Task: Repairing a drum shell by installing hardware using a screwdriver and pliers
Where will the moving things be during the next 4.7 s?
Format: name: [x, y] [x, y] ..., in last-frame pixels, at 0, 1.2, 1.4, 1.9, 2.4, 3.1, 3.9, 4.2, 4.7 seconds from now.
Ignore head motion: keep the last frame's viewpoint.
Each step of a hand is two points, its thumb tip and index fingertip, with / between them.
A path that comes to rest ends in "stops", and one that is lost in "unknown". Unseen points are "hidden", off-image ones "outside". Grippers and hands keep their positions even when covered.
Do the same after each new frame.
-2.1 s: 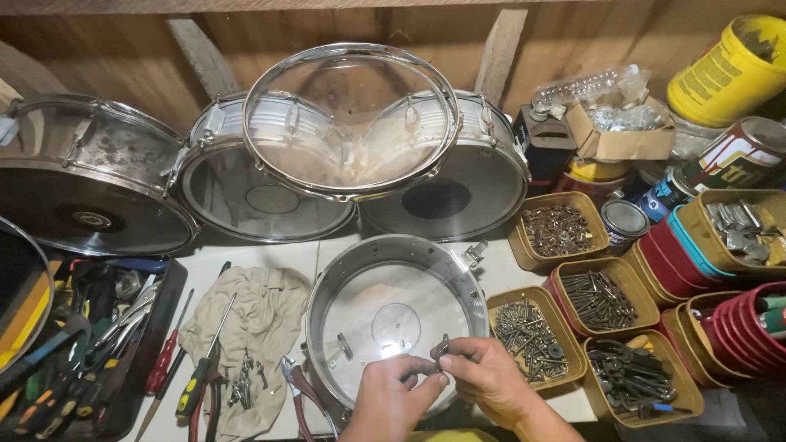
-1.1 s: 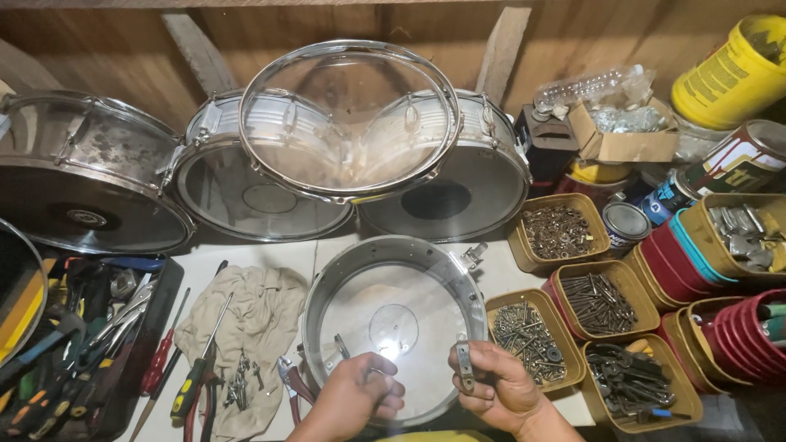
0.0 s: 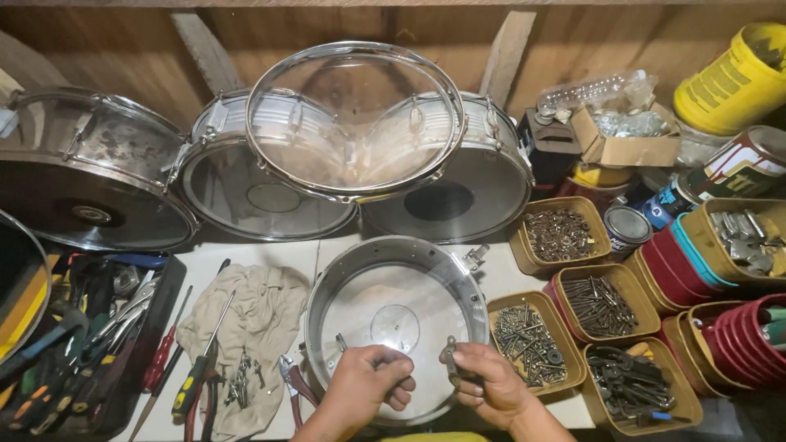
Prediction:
small metal drum bracket: [450, 357] [446, 358] [460, 363] [452, 365] [442, 367] [446, 358] [430, 362] [434, 356] [433, 364]
left hand: [411, 364]/[411, 371] [424, 364]/[427, 358] [425, 363]/[431, 359] [449, 372]/[449, 360] [443, 377]/[438, 368] [437, 372]/[432, 376] [422, 381]/[411, 381] [429, 372]/[417, 366] [426, 364]/[418, 374]
right hand: [453, 358]/[442, 363] [446, 366]/[449, 375] [465, 359]/[452, 365] [455, 369]/[453, 379] [448, 376]/[456, 385] [442, 353]/[451, 363] [429, 367]/[429, 372] [434, 356]/[432, 364] [442, 364]/[434, 357]

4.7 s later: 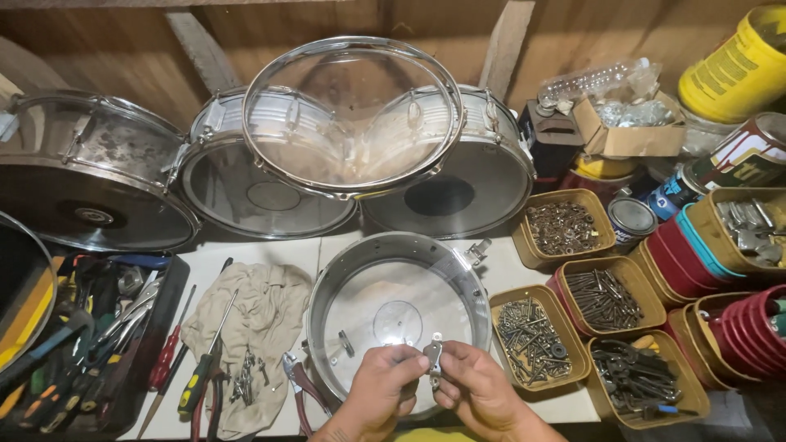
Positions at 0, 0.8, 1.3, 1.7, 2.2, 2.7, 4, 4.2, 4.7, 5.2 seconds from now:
left hand: [428, 359]/[420, 369] [399, 368]/[406, 366] [407, 364]/[400, 364] [410, 368]/[409, 358] [427, 367]/[423, 362] [429, 361]/[430, 362] [424, 367]/[425, 360] [426, 359]/[425, 354] [425, 365]/[423, 371] [421, 364]/[423, 373]
right hand: [443, 359]/[436, 352] [450, 348]/[453, 358] [441, 352]/[440, 358] [437, 353]/[443, 358] [434, 362]/[442, 366] [433, 366]/[439, 370] [432, 366]/[439, 371] [433, 365]/[436, 369] [429, 368]/[436, 373] [428, 373]/[431, 373]

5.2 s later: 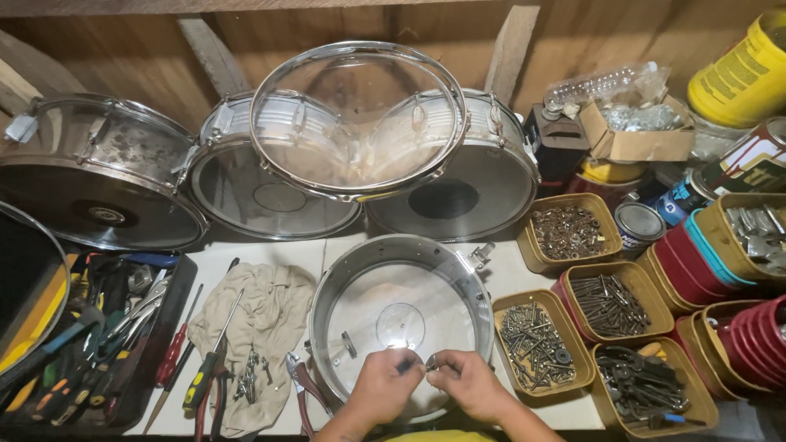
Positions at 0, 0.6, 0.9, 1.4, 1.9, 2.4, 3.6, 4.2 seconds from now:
small metal drum bracket: [432, 363] [433, 366] [431, 373] [442, 366] [449, 352] [447, 354] stops
screwdriver with green and yellow handle: [208, 362] [208, 362] [208, 362] [208, 362] [206, 360] [257, 345] [332, 350] [329, 350]
left hand: [421, 366]/[423, 375] [423, 370]/[423, 374] [424, 377]/[423, 376] [399, 353]/[391, 333] [210, 375]/[194, 393] [234, 355]/[240, 339] [294, 341]/[301, 349] [295, 357]/[291, 334]
right hand: [428, 376]/[431, 375] [429, 375]/[430, 378] [429, 373]/[436, 385] [438, 360]/[451, 373] [447, 343]/[454, 356] [449, 349]/[448, 359] [446, 351]/[454, 362] [439, 355]/[444, 364]

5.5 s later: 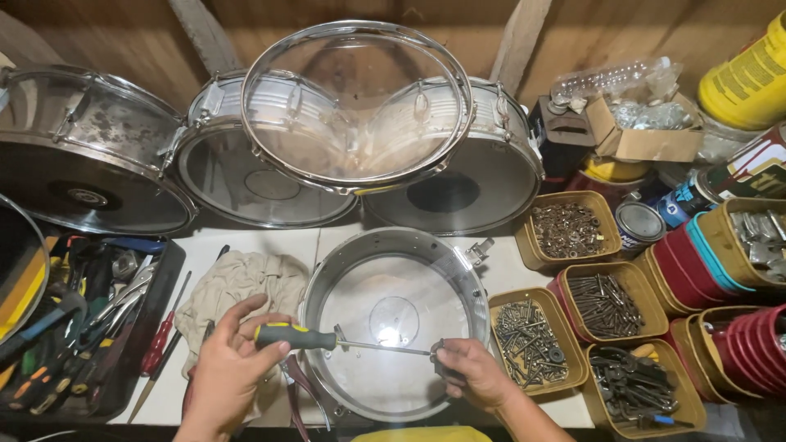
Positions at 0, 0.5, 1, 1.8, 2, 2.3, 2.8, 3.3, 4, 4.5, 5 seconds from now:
left hand: [285, 347]/[265, 299] [293, 335]/[289, 313] [284, 318]/[288, 324] [294, 349]/[279, 300] [287, 363]/[293, 312] [294, 331]/[287, 325] [278, 324]/[286, 338] [298, 363]/[296, 324] [290, 334]/[296, 324] [303, 360]/[301, 325] [297, 367]/[289, 308]

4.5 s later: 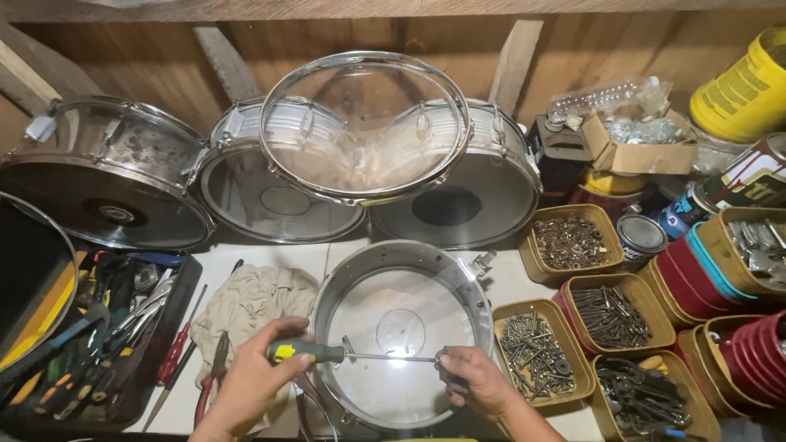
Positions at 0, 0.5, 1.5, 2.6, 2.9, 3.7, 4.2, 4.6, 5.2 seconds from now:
small metal drum bracket: [443, 366] [442, 364] [444, 364] [443, 362] [442, 362] [439, 357] [428, 356] [423, 352] [430, 354]
screwdriver with green and yellow handle: [335, 355] [337, 353] [337, 355] [335, 352] [336, 352] [412, 345] [409, 339] stops
left hand: [311, 360]/[309, 328] [305, 365]/[299, 311] [308, 348]/[300, 319] [298, 331]/[307, 333] [308, 363]/[299, 312] [433, 382]/[424, 365] [433, 370]/[424, 358] stops
right hand: [439, 361]/[445, 372] [438, 360]/[450, 374] [441, 357]/[453, 371] [439, 357]/[447, 369] [441, 357]/[447, 369] [436, 361]/[448, 376] [455, 362]/[439, 352] [456, 358]/[447, 347] [436, 357]/[442, 347]

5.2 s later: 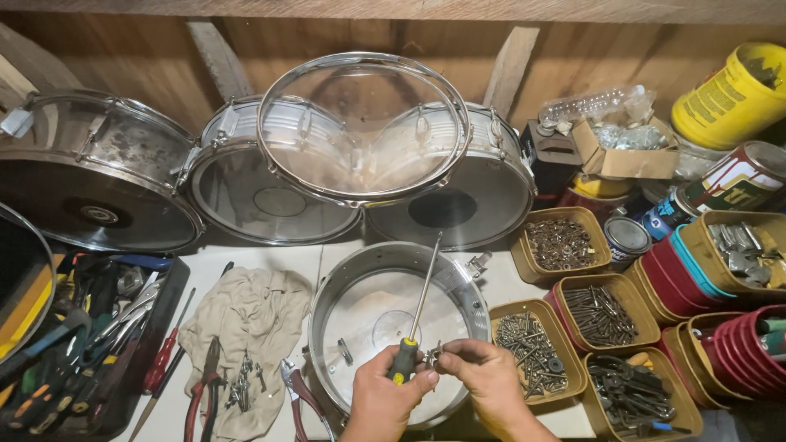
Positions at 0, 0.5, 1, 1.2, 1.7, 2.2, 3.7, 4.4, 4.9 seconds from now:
small metal drum bracket: [432, 356] [433, 356] [440, 365] [443, 366] [441, 361] [441, 360] [460, 339] stops
screwdriver with green and yellow handle: [409, 343] [410, 344] [410, 339] [412, 340] [420, 347] [423, 350] [389, 385] [393, 402] [390, 405]
left hand: [435, 373]/[423, 358] [438, 372]/[424, 360] [437, 371]/[429, 363] [441, 375]/[432, 364] [448, 378]/[436, 364] [448, 377]/[437, 363] [375, 418]/[375, 389] [367, 425]/[377, 402] [367, 426]/[373, 414]
right hand: [438, 359]/[443, 349] [438, 361]/[440, 351] [445, 365]/[445, 356] [448, 369]/[450, 358] [449, 366]/[446, 364] [442, 370]/[443, 362] [461, 348]/[459, 339] stops

